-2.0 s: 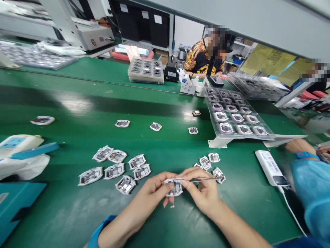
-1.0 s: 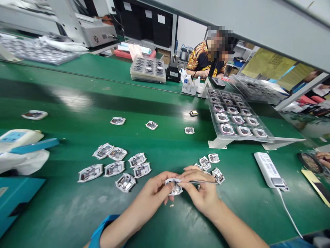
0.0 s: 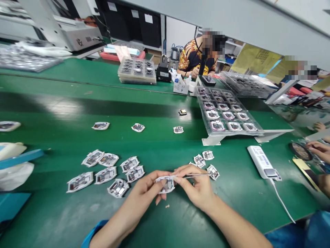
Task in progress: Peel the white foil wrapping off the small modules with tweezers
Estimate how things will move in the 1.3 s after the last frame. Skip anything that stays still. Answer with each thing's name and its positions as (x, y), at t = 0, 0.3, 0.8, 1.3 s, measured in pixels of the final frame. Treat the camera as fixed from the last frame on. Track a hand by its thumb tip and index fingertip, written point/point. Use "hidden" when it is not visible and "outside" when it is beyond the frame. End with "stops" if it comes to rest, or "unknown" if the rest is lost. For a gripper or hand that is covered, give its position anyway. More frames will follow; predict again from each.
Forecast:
metal tweezers: (195, 175) (194, 179) (194, 179) (193, 187)
small module in white foil: (166, 184) (166, 185) (165, 185) (162, 164)
left hand: (171, 178)/(172, 178) (172, 178)/(173, 178) (170, 179)/(173, 176) (167, 168)/(167, 159)
right hand: (176, 179)/(175, 179) (175, 181)/(174, 183) (175, 180)/(173, 182) (175, 186)/(175, 186)

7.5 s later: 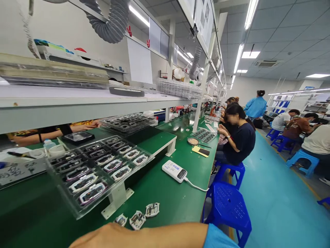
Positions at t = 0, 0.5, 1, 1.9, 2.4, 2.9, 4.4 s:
metal tweezers: hidden (93, 239) outside outside outside outside outside

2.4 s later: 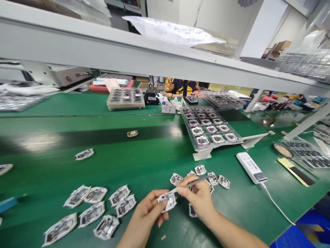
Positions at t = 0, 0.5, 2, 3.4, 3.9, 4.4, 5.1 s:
metal tweezers: (191, 184) (185, 208) (189, 183) (189, 183) (187, 183) (187, 185) (187, 187)
left hand: (170, 196)/(170, 194) (176, 206)/(173, 195) (171, 200)/(171, 191) (173, 201)/(172, 193) (172, 202)/(171, 194) (173, 201)/(172, 192) (170, 199)/(171, 191)
right hand: (177, 189)/(180, 187) (166, 211)/(163, 214) (174, 192)/(178, 189) stops

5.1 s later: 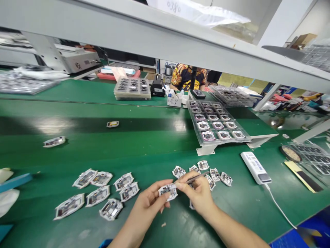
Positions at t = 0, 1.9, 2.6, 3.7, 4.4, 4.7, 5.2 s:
metal tweezers: (190, 180) (196, 174) (188, 179) (188, 180) (188, 181) (189, 181) (190, 177)
left hand: (172, 190)/(173, 182) (167, 183)/(168, 179) (169, 185)/(173, 185) (171, 193)/(174, 183) (171, 194)/(175, 183) (170, 193)/(174, 184) (166, 184)/(171, 183)
right hand: (177, 185)/(180, 184) (183, 178)/(187, 173) (172, 189)/(177, 186) (176, 184)/(179, 183) (175, 186)/(180, 185) (176, 186)/(180, 186) (179, 181)/(180, 177)

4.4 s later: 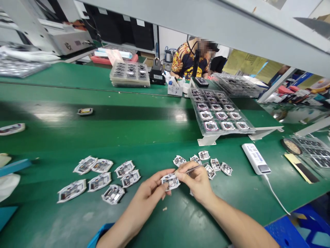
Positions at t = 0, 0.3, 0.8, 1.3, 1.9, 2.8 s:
metal tweezers: (190, 170) (191, 171) (191, 167) (191, 172) (195, 187) (191, 181)
small module in white foil: (170, 181) (170, 182) (168, 179) (169, 184) (167, 185) (167, 187)
left hand: (172, 182)/(175, 172) (171, 181)/(175, 173) (167, 173)/(171, 171) (170, 174)/(172, 177) (168, 175)/(171, 178) (172, 176)/(173, 181)
right hand: (176, 175)/(181, 174) (177, 175)/(181, 175) (180, 170)/(181, 166) (174, 178)/(177, 176) (172, 188)/(171, 190) (173, 184)/(173, 183)

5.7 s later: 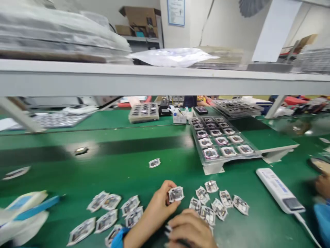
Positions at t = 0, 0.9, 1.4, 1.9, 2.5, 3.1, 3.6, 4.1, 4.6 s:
metal tweezers: hidden (187, 218) (193, 219) (190, 224) (191, 203) (192, 204) (192, 205) (191, 207) (193, 212)
small module in white foil: (176, 194) (163, 215) (166, 222) (166, 223) (169, 219) (170, 220) (168, 221) stops
left hand: (179, 202)/(179, 193) (164, 215)/(171, 203) (174, 225)/(178, 209) (171, 221)/(177, 210) (168, 213)/(174, 208) (174, 219)/(176, 208) (173, 223)/(176, 210) (172, 221)/(176, 208) (170, 215)/(175, 211)

